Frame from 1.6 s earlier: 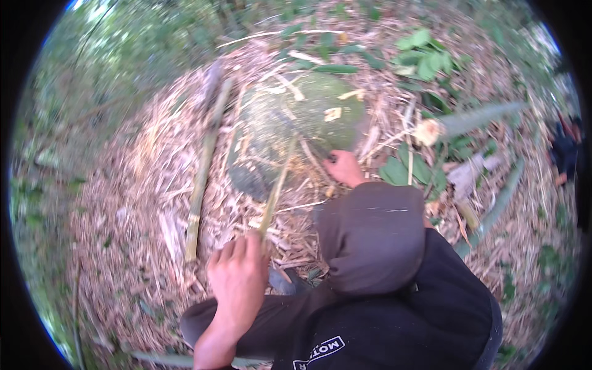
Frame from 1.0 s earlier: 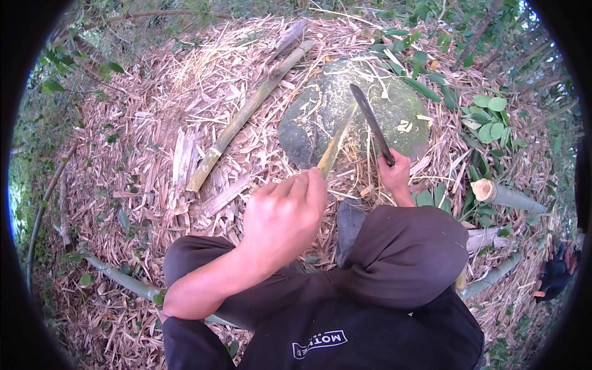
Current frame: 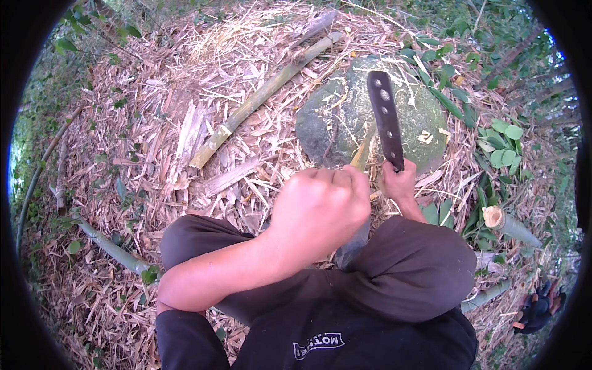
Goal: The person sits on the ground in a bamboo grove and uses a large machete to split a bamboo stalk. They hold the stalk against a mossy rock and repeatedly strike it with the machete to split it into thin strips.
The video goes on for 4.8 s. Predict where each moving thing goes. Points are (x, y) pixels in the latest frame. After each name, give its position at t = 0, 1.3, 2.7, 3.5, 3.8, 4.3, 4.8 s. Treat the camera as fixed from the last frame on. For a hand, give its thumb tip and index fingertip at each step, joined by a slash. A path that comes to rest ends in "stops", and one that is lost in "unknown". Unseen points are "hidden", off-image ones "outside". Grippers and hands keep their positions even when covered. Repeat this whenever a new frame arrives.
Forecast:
machete with holes in its blade: (390, 134) (359, 138) (394, 136) (390, 126) (380, 108) (362, 103) (367, 98)
split bamboo strip: (359, 159) (362, 155) (308, 130) (319, 141) (319, 140) (313, 148) (315, 144)
left hand: (350, 188)/(343, 193) (337, 181)/(340, 178) (254, 146)/(251, 147) (292, 166)/(281, 167) (292, 165)/(277, 170) (287, 172)/(276, 176) (293, 166)/(283, 167)
right hand: (386, 162)/(385, 168) (382, 156)/(386, 159) (394, 164)/(396, 171) (394, 151)/(397, 159) (389, 134)/(394, 141) (378, 126)/(385, 127) (381, 120)/(391, 126)

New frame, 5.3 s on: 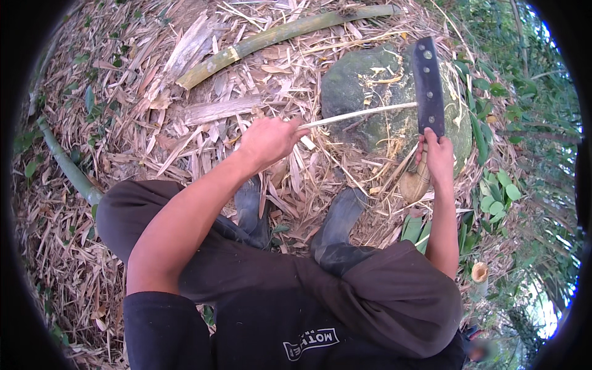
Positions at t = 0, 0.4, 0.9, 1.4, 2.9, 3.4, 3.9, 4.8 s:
machete with holes in its blade: (430, 104) (447, 97) (429, 99) (449, 87) (423, 108) (419, 102) (421, 90) (444, 90)
split bamboo strip: (344, 117) (347, 115) (350, 107) (347, 105) (349, 97) (348, 102) (350, 108) (348, 109)
left hand: (308, 132)/(292, 127) (309, 131)/(291, 128) (311, 123)/(291, 122) (307, 125)/(290, 120) (315, 115)/(294, 113) (315, 119)/(294, 117) (316, 125)/(297, 121) (311, 128)/(292, 125)
right hand: (426, 127)/(420, 140) (435, 129)/(439, 130) (426, 130)/(427, 136) (436, 115)/(438, 116) (422, 136)/(423, 150) (422, 130)/(425, 138) (426, 123)/(429, 131) (430, 119)/(431, 124)

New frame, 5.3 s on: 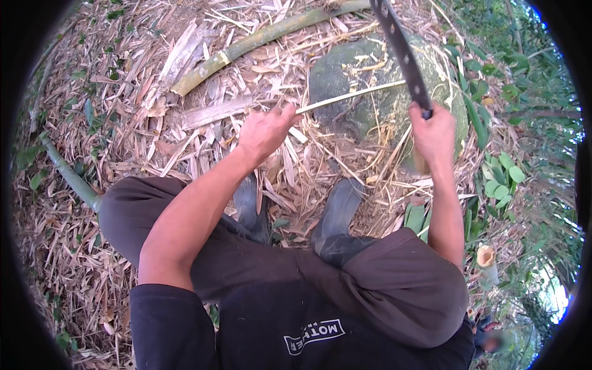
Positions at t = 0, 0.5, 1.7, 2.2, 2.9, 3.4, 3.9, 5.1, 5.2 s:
machete with holes in its blade: (412, 71) (394, 75) (404, 76) (396, 74) (412, 81) (408, 79) (406, 70) (410, 62) (406, 70)
left hand: (300, 119)/(284, 115) (299, 116)/(281, 112) (302, 114)/(291, 117) (306, 111)/(289, 113) (303, 110)/(287, 102) (309, 108)/(292, 107) (310, 110)/(293, 111) (311, 116)/(291, 115) (312, 115)/(292, 114)
right hand: (415, 103)/(418, 116) (401, 108)/(406, 115) (401, 101)/(401, 114) (406, 101)/(410, 107) (406, 109)/(405, 123) (411, 110)/(413, 118) (411, 103)/(415, 112) (408, 93)/(413, 100) (406, 96)/(412, 102)

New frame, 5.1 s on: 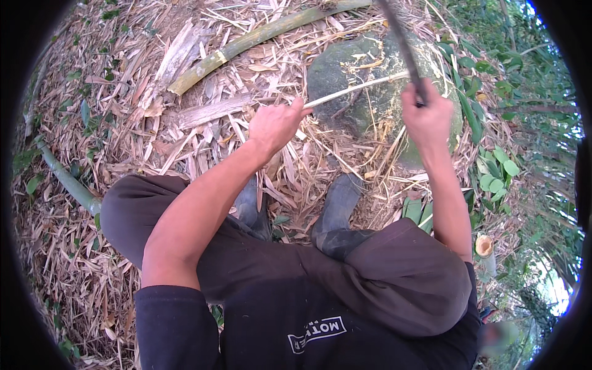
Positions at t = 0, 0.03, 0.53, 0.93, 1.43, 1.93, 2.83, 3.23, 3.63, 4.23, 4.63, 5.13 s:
machete with holes in its blade: (409, 60) (405, 68) (410, 64) (408, 67) (409, 73) (401, 73) (361, 101) (358, 114) (376, 104) (361, 119) (388, 101) (380, 111)
split bamboo strip: (340, 93) (341, 92) (331, 96) (331, 94) (338, 94) (335, 96) (348, 127) (363, 133) (356, 129) (358, 130) (360, 129) (356, 132)
left hand: (312, 112)/(292, 111) (313, 111)/(293, 111) (304, 112)/(288, 107) (305, 107)/(284, 106) (309, 109)/(291, 106) (313, 110)/(293, 110) (346, 139)/(340, 141) (362, 146)/(353, 151) (349, 141)/(342, 149) (351, 144)/(346, 153) stops
right hand: (408, 90)/(411, 97) (405, 93)/(410, 99) (406, 99)/(407, 106) (409, 100)/(410, 107) (404, 102)/(406, 110) (405, 105)/(406, 112) (396, 130)/(404, 129) (392, 141)/(399, 139) (397, 137)/(402, 139) (393, 142)/(398, 142) (398, 142)/(405, 141) (399, 140)/(407, 139)

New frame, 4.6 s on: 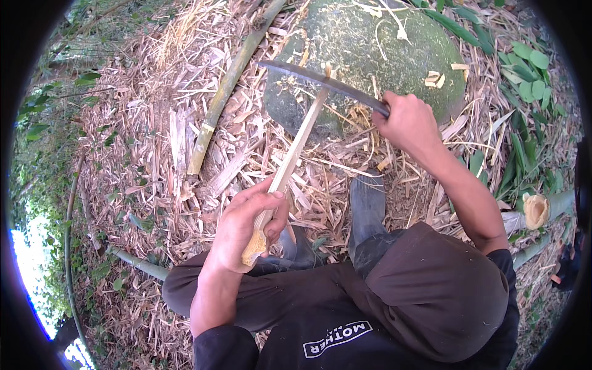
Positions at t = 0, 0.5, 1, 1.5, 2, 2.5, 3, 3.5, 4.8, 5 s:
machete with holes in its blade: (340, 88) (342, 102) (340, 99) (323, 117) (296, 181) (326, 104) (301, 175) (329, 109) (338, 104) (346, 97)
split bamboo strip: (288, 165) (284, 171) (285, 170) (294, 168) (302, 161) (310, 168) (308, 168) (312, 176) (302, 173) (303, 171)
left hand: (277, 193)/(293, 190) (276, 191)/(293, 190) (277, 190)/(292, 192) (284, 192)/(300, 189) (290, 192)/(300, 204) (303, 197)/(318, 200) (294, 198)/(312, 196) (302, 198)/(318, 197) (290, 201)/(312, 190) (287, 198)/(312, 184)
right hand: (379, 123)/(387, 115) (381, 118)/(390, 111) (385, 118)/(393, 110) (371, 138)/(379, 131) (354, 171)/(364, 160) (363, 147)/(372, 141) (359, 168)/(370, 159) (369, 150)/(374, 141) (375, 131)/(385, 126) (379, 127)/(389, 124)

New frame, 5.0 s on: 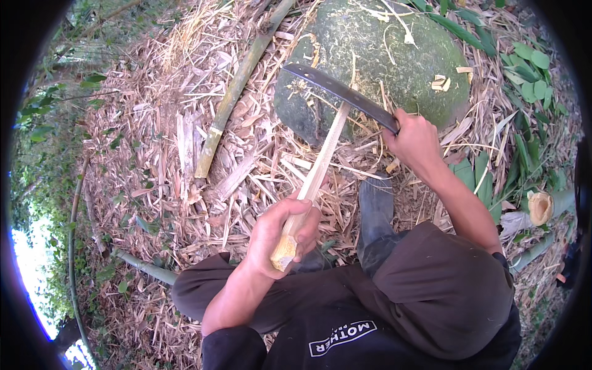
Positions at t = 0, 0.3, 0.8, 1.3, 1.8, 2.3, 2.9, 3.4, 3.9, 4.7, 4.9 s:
machete with holes in its blade: (356, 100) (361, 106) (381, 110) (386, 112) (382, 116) (372, 189) (383, 180) (382, 184) (359, 211) (383, 132) (368, 147)
split bamboo strip: (317, 174) (315, 174) (314, 175) (323, 172) (335, 171) (359, 143) (371, 96) (366, 103) (331, 136) (308, 182) (358, 100)
left hand: (302, 201)/(326, 187) (300, 202)/(323, 185) (297, 202)/(322, 185) (305, 198)/(335, 203) (326, 190)/(340, 186) (343, 190)/(359, 208) (361, 173)/(362, 191) (349, 178)/(355, 157) (327, 214)/(330, 189) (296, 210)/(311, 233) (347, 162)/(352, 160)
right hand: (389, 130)/(398, 127) (394, 136)/(404, 132) (406, 142)/(416, 138) (404, 144)/(411, 142) (397, 153)/(406, 147) (417, 191)/(439, 185) (464, 178)/(477, 178) (465, 167)/(474, 166) (451, 169)/(460, 162) (455, 154)/(457, 149) (446, 156)/(450, 153)

